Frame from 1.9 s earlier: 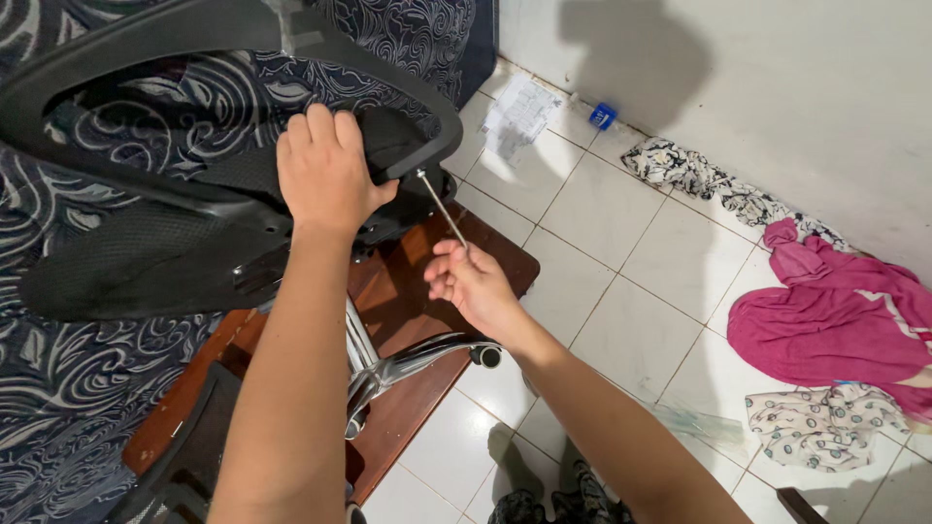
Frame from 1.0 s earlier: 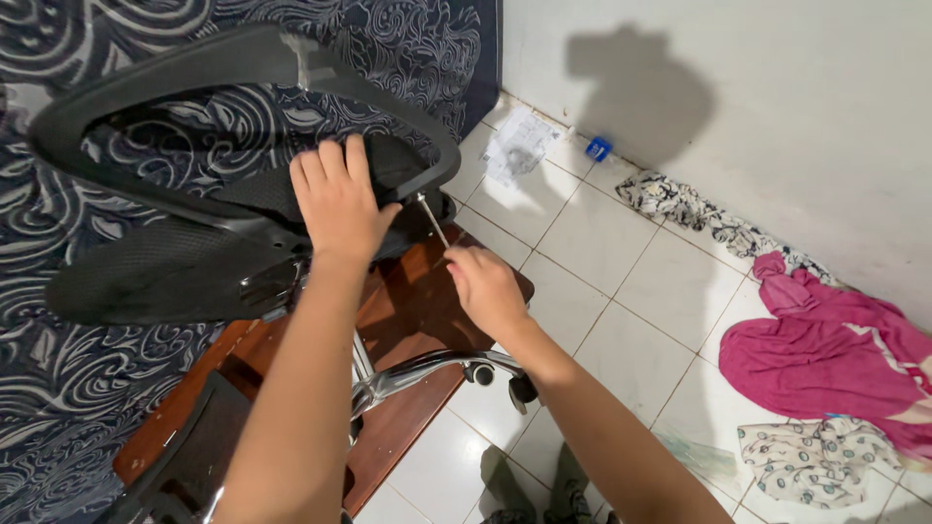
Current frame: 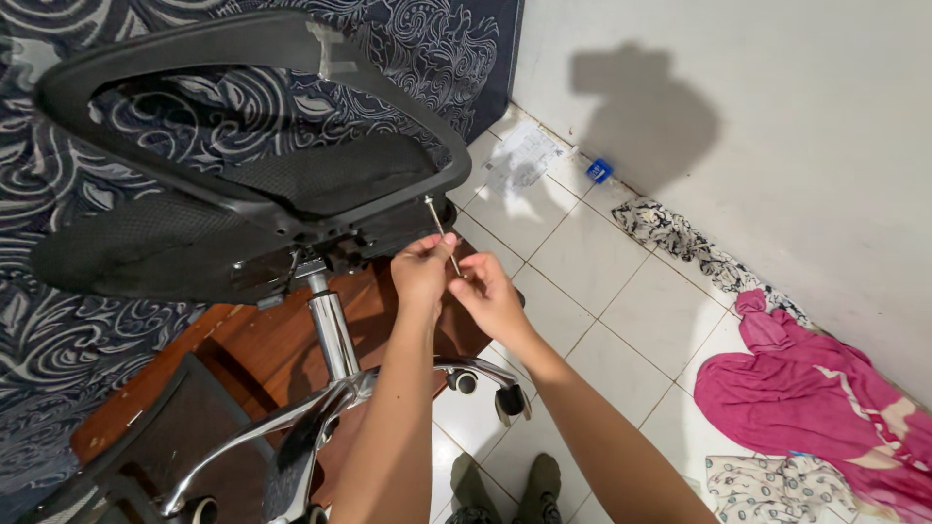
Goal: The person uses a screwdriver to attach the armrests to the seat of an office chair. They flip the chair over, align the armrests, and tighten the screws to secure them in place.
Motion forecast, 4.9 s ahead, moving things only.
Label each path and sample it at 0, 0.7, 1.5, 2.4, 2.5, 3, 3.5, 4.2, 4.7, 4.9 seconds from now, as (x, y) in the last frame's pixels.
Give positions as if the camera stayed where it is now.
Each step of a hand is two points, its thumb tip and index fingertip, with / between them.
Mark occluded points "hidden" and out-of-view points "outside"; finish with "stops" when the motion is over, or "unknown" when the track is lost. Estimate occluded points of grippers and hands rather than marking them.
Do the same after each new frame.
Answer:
left hand: (450, 234)/(445, 238) (444, 237)/(450, 236) (448, 229)/(452, 230) (442, 231)/(451, 229) (441, 231)/(449, 229) (439, 229)/(447, 229) (437, 228)/(446, 226) (436, 227)/(444, 225) (417, 204)/(421, 209) (424, 207)/(422, 206)
right hand: (452, 281)/(459, 268) (451, 286)/(458, 278) (444, 285)/(462, 281) (452, 285)/(470, 282) (464, 271)/(465, 291) (443, 281)/(459, 285) (453, 272)/(444, 292) (453, 282)/(471, 283) (458, 279)/(476, 282) (461, 279)/(480, 283)

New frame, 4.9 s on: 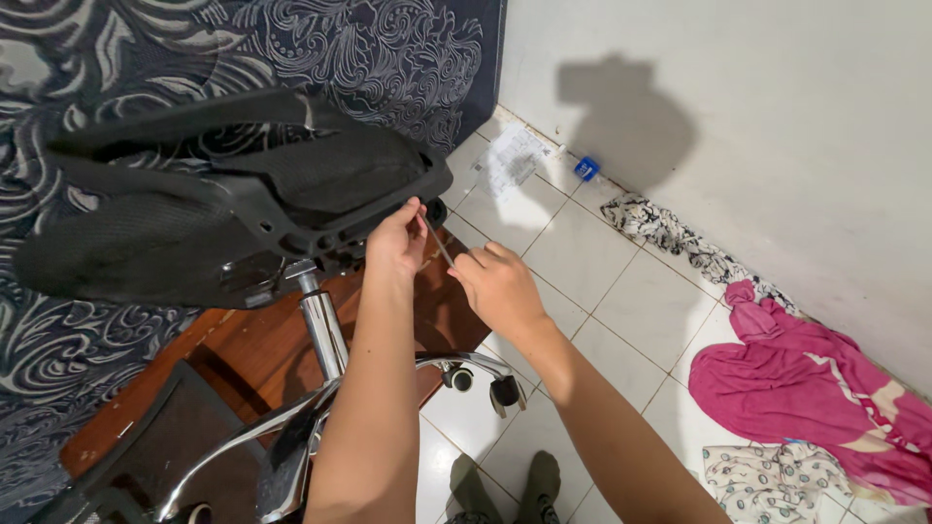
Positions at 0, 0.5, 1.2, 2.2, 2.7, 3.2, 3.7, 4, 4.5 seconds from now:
silver hex key: (438, 242) (466, 247) (447, 194) outside outside (104, 459) (149, 437) (112, 453) outside
small silver bolt: (414, 203) (417, 202) (243, 190) outside outside (108, 460) (179, 407) (145, 419) hidden
left hand: (413, 200)/(411, 200) (412, 206)/(411, 201) (245, 200)/(233, 179) outside outside (99, 462)/(97, 463) (170, 412)/(169, 412) (135, 427)/(131, 425) outside
right hand: (450, 272)/(469, 276) (493, 262)/(508, 268) (482, 228)/(496, 239) outside outside (112, 454)/(125, 456) (162, 437)/(161, 441) (127, 454)/(130, 460) outside

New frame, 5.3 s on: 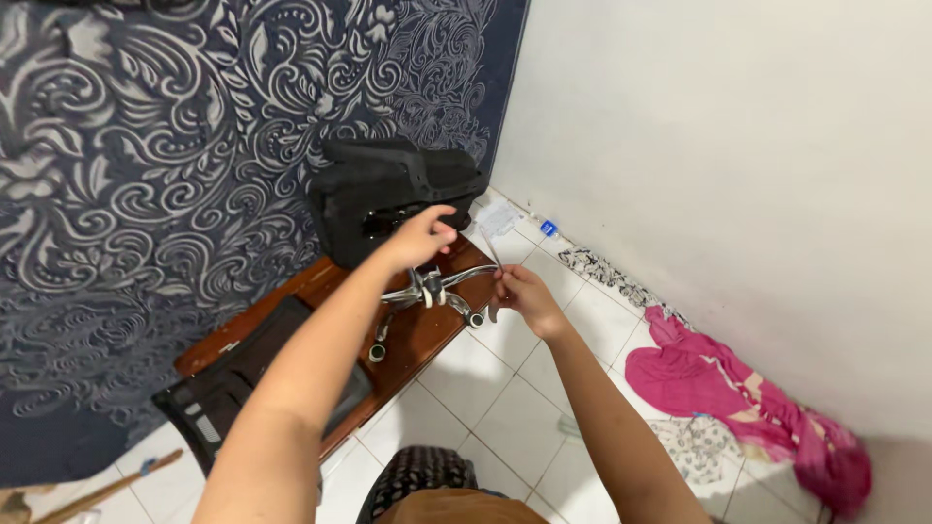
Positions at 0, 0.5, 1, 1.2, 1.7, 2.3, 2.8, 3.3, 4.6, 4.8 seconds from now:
black plastic chair armrest: (408, 172) (421, 146) (431, 138) (428, 142) (433, 118) (407, 124) (395, 171) (405, 195) (405, 188) (394, 176)
silver hex key: (491, 249) (547, 181) (527, 138) (516, 132) (528, 90) outside outside (406, 56) (465, 147) (444, 171)
left hand: (449, 237)/(451, 214) (435, 161)/(422, 164) (422, 108)/(400, 114) (430, 106)/(400, 122) (424, 118)/(387, 126) (373, 166)/(352, 166) (445, 252)/(401, 243) (411, 240)/(388, 225) (431, 199)/(393, 206) (430, 199)/(394, 207)
right hand: (506, 275)/(498, 278) (536, 194)/(538, 202) (518, 142)/(519, 156) (509, 140)/(509, 150) (517, 117)/(529, 116) (490, 43)/(505, 41) (415, 6)/outside (416, 89)/(426, 96) (471, 127)/(471, 122) (456, 165)/(441, 160)

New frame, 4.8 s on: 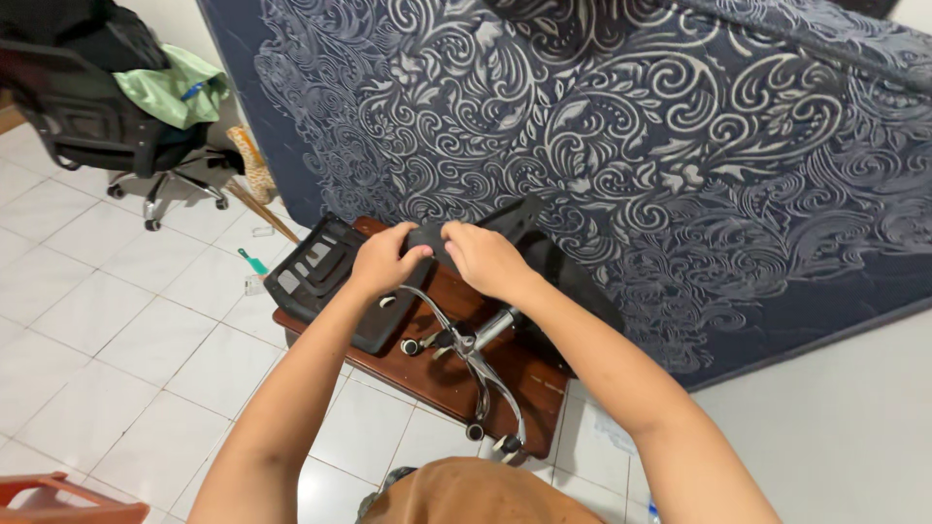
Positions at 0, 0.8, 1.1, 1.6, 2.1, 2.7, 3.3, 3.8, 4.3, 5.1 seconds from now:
black plastic chair armrest: (466, 233) (444, 219) (439, 226) (449, 218) (448, 223) (451, 225) (450, 230) (441, 237) (441, 226) (435, 239)
silver hex key: (443, 242) (442, 244) (453, 229) (461, 226) (456, 235) (458, 232) (472, 224) (491, 200) (576, 197) (474, 121)
left hand: (431, 250)/(417, 230) (424, 239)/(405, 220) (422, 237)/(399, 221) (434, 228)/(409, 212) (441, 233)/(415, 217) (438, 231)/(409, 214) (442, 232)/(412, 217) (409, 239)/(383, 219) (386, 245)/(358, 217) (371, 280)/(376, 267)
right hand: (452, 248)/(453, 238) (450, 237)/(463, 243) (466, 221)/(480, 228) (470, 217)/(484, 224) (460, 233)/(471, 237) (468, 222)/(478, 227) (487, 215)/(497, 222) (530, 189)/(530, 193) (577, 199)/(560, 209) (459, 160)/(486, 155)

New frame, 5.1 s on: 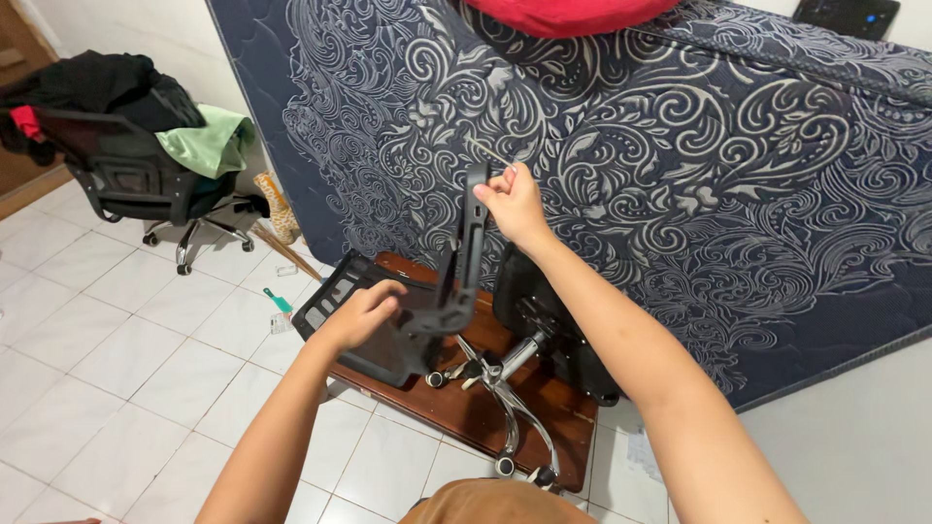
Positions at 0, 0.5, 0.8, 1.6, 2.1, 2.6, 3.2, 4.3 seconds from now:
black plastic chair armrest: (457, 262) (435, 277) (416, 284) (425, 266) (440, 262) (444, 264) (449, 264) (452, 264)
silver hex key: (491, 153) (430, 170) (437, 177) (455, 215) (467, 217) (462, 230) (467, 222) (472, 223)
left hand: (398, 303)/(403, 292) (436, 231)/(406, 182) (402, 232)/(375, 223) (385, 211)/(369, 225) (411, 211)/(392, 229) (422, 217)/(401, 231) (421, 211)/(402, 228) (429, 204)/(411, 225)
right hand: (478, 189)/(503, 183) (445, 212)/(465, 195) (459, 195)/(463, 203) (484, 200)/(488, 221) (489, 213)/(496, 226) (467, 228)/(477, 234) (481, 219)/(494, 229) (475, 228)/(489, 234)

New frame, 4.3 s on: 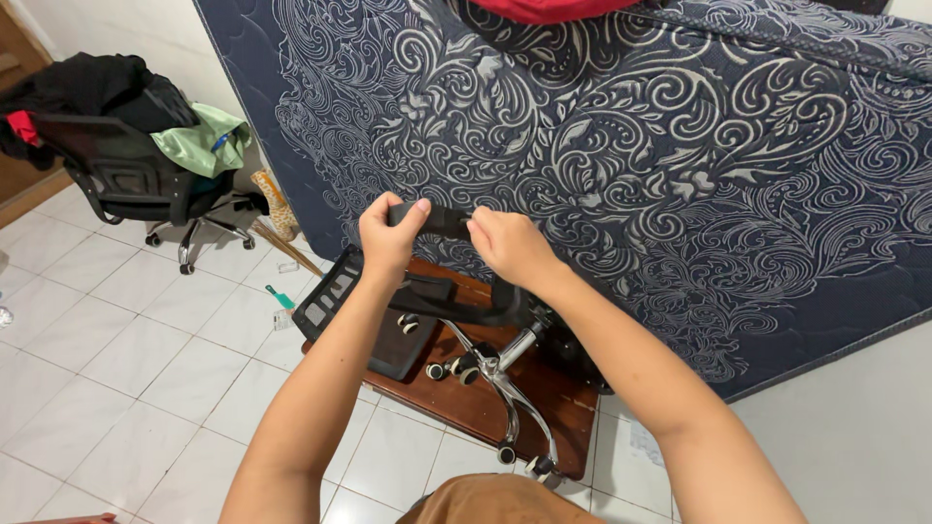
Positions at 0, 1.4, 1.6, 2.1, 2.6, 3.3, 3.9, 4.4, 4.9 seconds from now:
black plastic chair armrest: (449, 262) (441, 258) (427, 275) (410, 266) (452, 266) (464, 252) (461, 257) (450, 188) (405, 218)
silver hex key: (466, 220) (456, 219) (466, 216) (483, 174) (489, 173) (522, 146) (539, 144) (530, 175) (480, 203)
left hand: (422, 201)/(404, 223) (422, 204)/(401, 226) (399, 206)/(383, 230) (405, 197)/(396, 221) (342, 205)/(343, 190) (390, 240)/(422, 237) (430, 274)/(447, 275) (425, 265)/(425, 255) (440, 269)/(417, 232)
right hand: (469, 225)/(484, 231) (458, 223)/(471, 227) (498, 211)/(509, 218) (480, 222)/(497, 202) (487, 228)/(511, 206) (523, 208)/(532, 192) (541, 216)/(556, 180) (585, 183)/(572, 198) (511, 188)/(521, 215)

